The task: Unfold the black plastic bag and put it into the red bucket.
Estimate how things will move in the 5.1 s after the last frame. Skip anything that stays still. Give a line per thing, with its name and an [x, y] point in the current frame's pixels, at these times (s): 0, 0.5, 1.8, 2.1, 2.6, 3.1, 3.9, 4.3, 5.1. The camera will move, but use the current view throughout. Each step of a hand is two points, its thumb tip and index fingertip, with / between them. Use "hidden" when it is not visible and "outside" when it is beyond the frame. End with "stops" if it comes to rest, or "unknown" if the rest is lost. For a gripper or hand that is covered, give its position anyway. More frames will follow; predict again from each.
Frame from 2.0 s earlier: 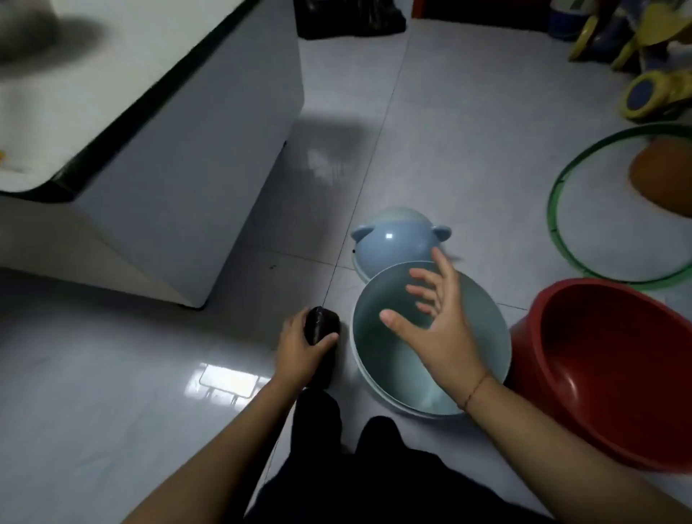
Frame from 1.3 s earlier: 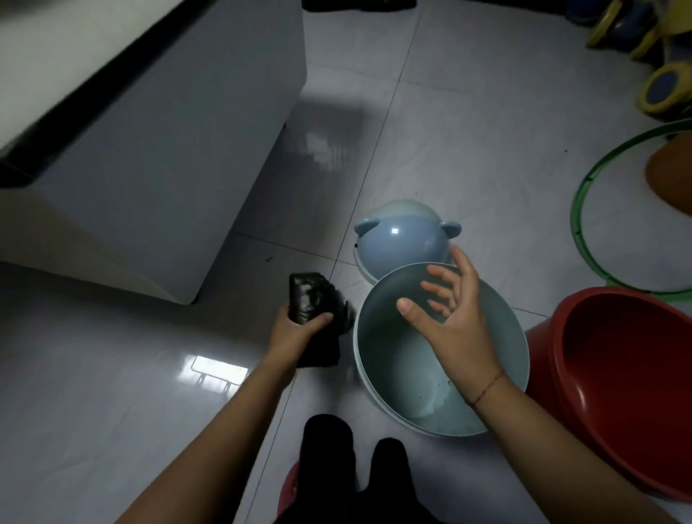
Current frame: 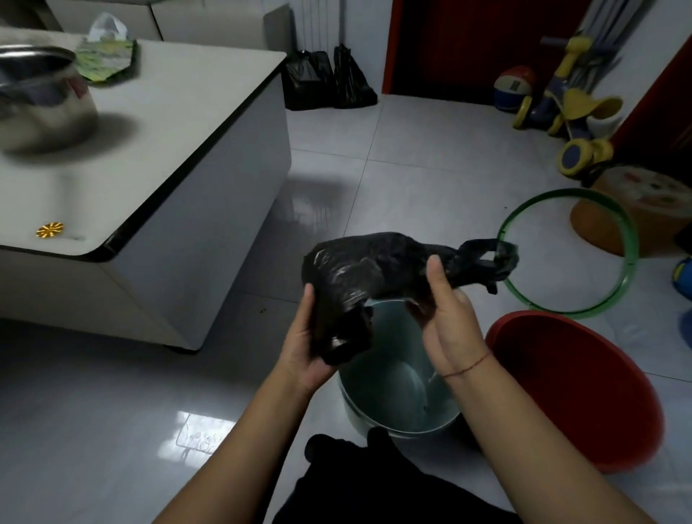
roll of black plastic bags: [338, 324] [345, 329] [299, 340] [292, 357] [299, 365] [313, 401] stops
black plastic bag: [416, 265] [394, 288] [427, 306] [439, 327] [428, 329] [426, 337] [458, 359] [643, 364] [599, 451]
left hand: [321, 286]/[360, 287] [312, 286]/[371, 287] [293, 319]/[314, 312] [293, 352]/[284, 337] [318, 381]/[286, 360] [312, 389]/[306, 383] [343, 295]/[343, 302] [314, 306]/[306, 325] [315, 389]/[307, 411]
right hand: [426, 260]/[406, 262] [383, 284]/[386, 281] [460, 287]/[456, 288] [456, 307]/[452, 307] [445, 330]/[446, 322] [442, 333]/[439, 328] [467, 303]/[457, 300] [600, 254]/[581, 243] [573, 389]/[553, 365]

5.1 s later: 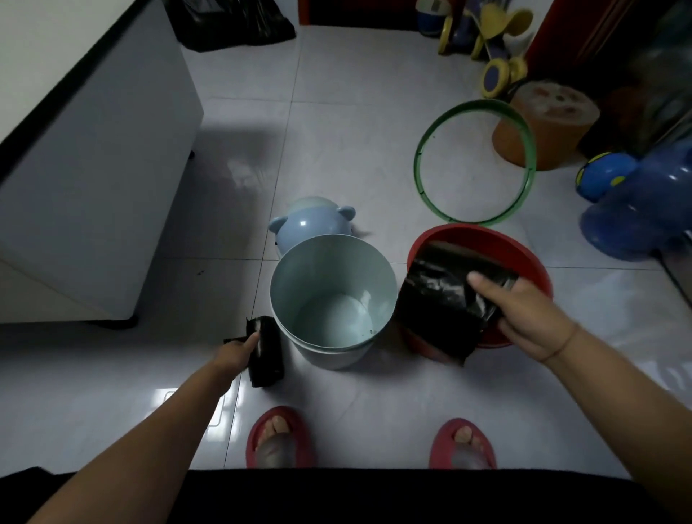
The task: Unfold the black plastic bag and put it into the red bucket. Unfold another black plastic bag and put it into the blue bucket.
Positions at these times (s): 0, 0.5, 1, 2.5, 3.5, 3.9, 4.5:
roll of black plastic bags: [265, 351] [265, 351] [265, 346] [322, 390] [282, 363] [280, 364] [198, 370]
black plastic bag: [449, 300] [427, 343] [394, 361] stops
black plastic bag: hidden hidden hidden [389, 325] [346, 306] [336, 301] [318, 290]
left hand: [258, 332]/[256, 354] [256, 340]/[253, 358] [278, 345]/[255, 351] [254, 344]/[354, 316] [207, 343]/[306, 303] [250, 326]/[317, 288] [180, 352]/[248, 294]
right hand: [468, 276]/[454, 261] [444, 341]/[438, 334] [408, 376]/[404, 378] [349, 303]/[339, 296] [352, 292]/[345, 282] [360, 284]/[346, 275] [399, 235]/[379, 232]

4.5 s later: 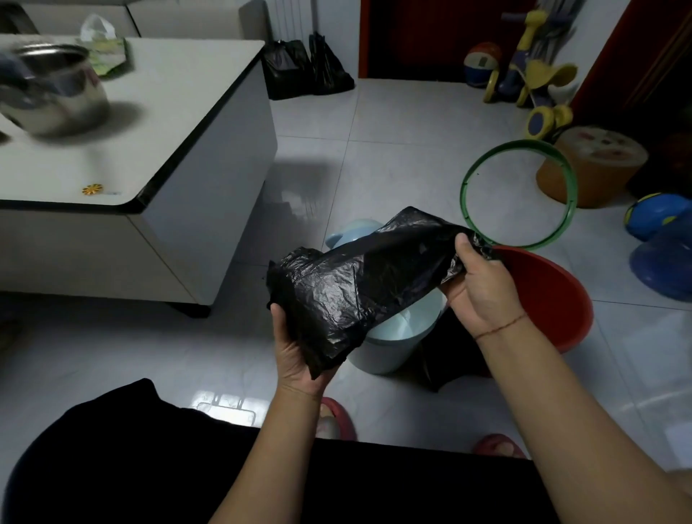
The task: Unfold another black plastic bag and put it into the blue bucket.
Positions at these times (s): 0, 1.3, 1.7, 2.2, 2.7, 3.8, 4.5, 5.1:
roll of black plastic bags: [297, 319] [321, 346] [321, 341] stops
black plastic bag: [384, 276] [388, 299] [384, 297] [394, 284] [410, 269] [439, 160] [429, 187] [427, 206]
left hand: [289, 302]/[331, 273] [313, 341]/[308, 340] [315, 310]/[307, 320] [365, 208]/[399, 237] [409, 214]/[417, 213] [479, 30]/[477, 68] [387, 105]/[397, 125] [412, 144]/[408, 161]
right hand: [452, 235]/[436, 232] [407, 271]/[395, 267] [404, 268]/[392, 263] [405, 274]/[387, 258] [456, 197]/[440, 206] [464, 47]/[459, 47] [515, 122]/[508, 122] [485, 167]/[482, 159]

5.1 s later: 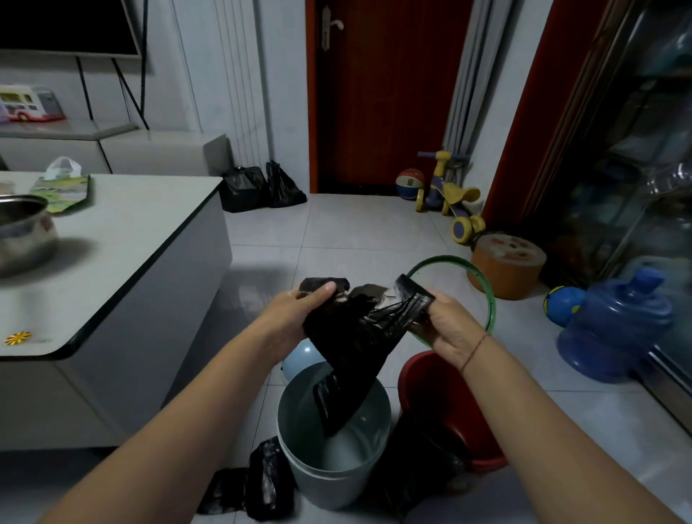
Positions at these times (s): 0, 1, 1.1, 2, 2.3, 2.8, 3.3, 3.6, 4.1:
black plastic bag: [357, 335] [347, 356] [347, 368] [351, 359] [350, 368] [338, 417] [328, 428] [324, 436] [334, 432]
left hand: [336, 287]/[338, 295] [361, 324]/[360, 330] [358, 323]/[357, 330] [281, 338]/[286, 340] [272, 340]/[284, 344] [310, 402]/[300, 407] [307, 438]/[316, 455] [314, 449]/[324, 453] [277, 438]/[281, 438]
right hand: [402, 298]/[398, 293] [395, 284]/[387, 290] [383, 301]/[383, 310] [418, 338]/[404, 341] [432, 341]/[415, 340] [384, 384]/[385, 389] [361, 403]/[355, 421] [355, 437]/[355, 430] [404, 424]/[396, 419]

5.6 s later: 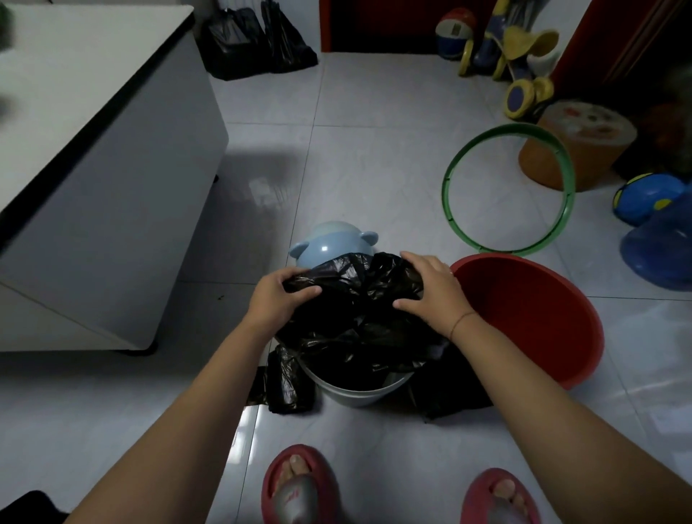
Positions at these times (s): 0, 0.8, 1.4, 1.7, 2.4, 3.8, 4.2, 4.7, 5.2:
black plastic bag: [357, 317] [351, 304] [357, 321] [359, 323] [358, 325] [359, 334] [361, 335] [362, 336] [358, 327]
left hand: [322, 291]/[314, 271] [285, 278]/[282, 299] [306, 315]/[315, 334] [287, 325]/[299, 346] [285, 367]/[293, 374] [276, 380]/[295, 382] [285, 316]/[303, 314] [321, 271]/[333, 277] [342, 257]/[351, 271]
right hand: [393, 301]/[400, 252] [398, 252]/[405, 262] [395, 286]/[402, 298] [424, 313]/[423, 330] [429, 345]/[417, 346] [441, 354]/[429, 351] [394, 344]/[393, 339] [400, 281]/[403, 285] [391, 253]/[383, 270]

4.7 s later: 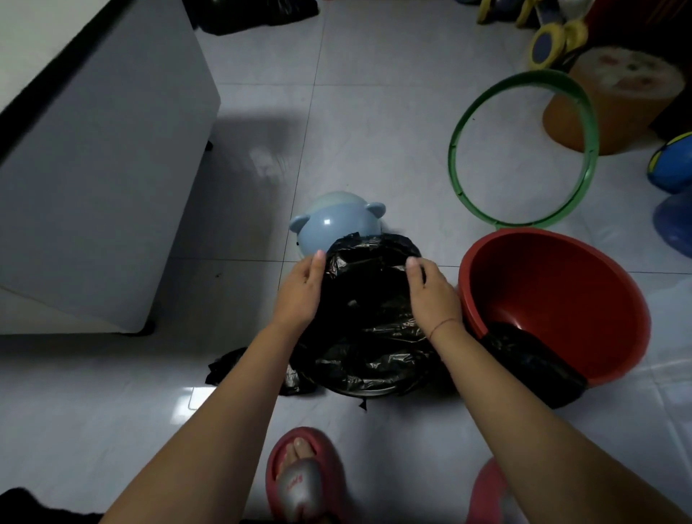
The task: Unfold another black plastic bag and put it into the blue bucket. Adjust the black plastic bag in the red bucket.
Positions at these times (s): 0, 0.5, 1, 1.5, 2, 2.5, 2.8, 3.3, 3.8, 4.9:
black plastic bag: [530, 365] [530, 365] [530, 365] [530, 365] [530, 365] [530, 365] [530, 365] [530, 365] [524, 396] [655, 340]
left hand: [322, 249]/[335, 255] [345, 232]/[356, 248] [320, 226]/[328, 253] [308, 270]/[324, 272] [321, 286]/[366, 308] [319, 261]/[352, 277] [364, 265]/[391, 280] [511, 336]/[505, 337] [517, 341]/[525, 364] outside
right hand: [411, 258]/[414, 262] [401, 226]/[392, 246] [404, 223]/[404, 253] [370, 286]/[376, 309] [384, 232]/[372, 261] [376, 263]/[369, 298] [436, 258]/[415, 270] [619, 386]/[600, 405] [587, 385]/[577, 384] outside

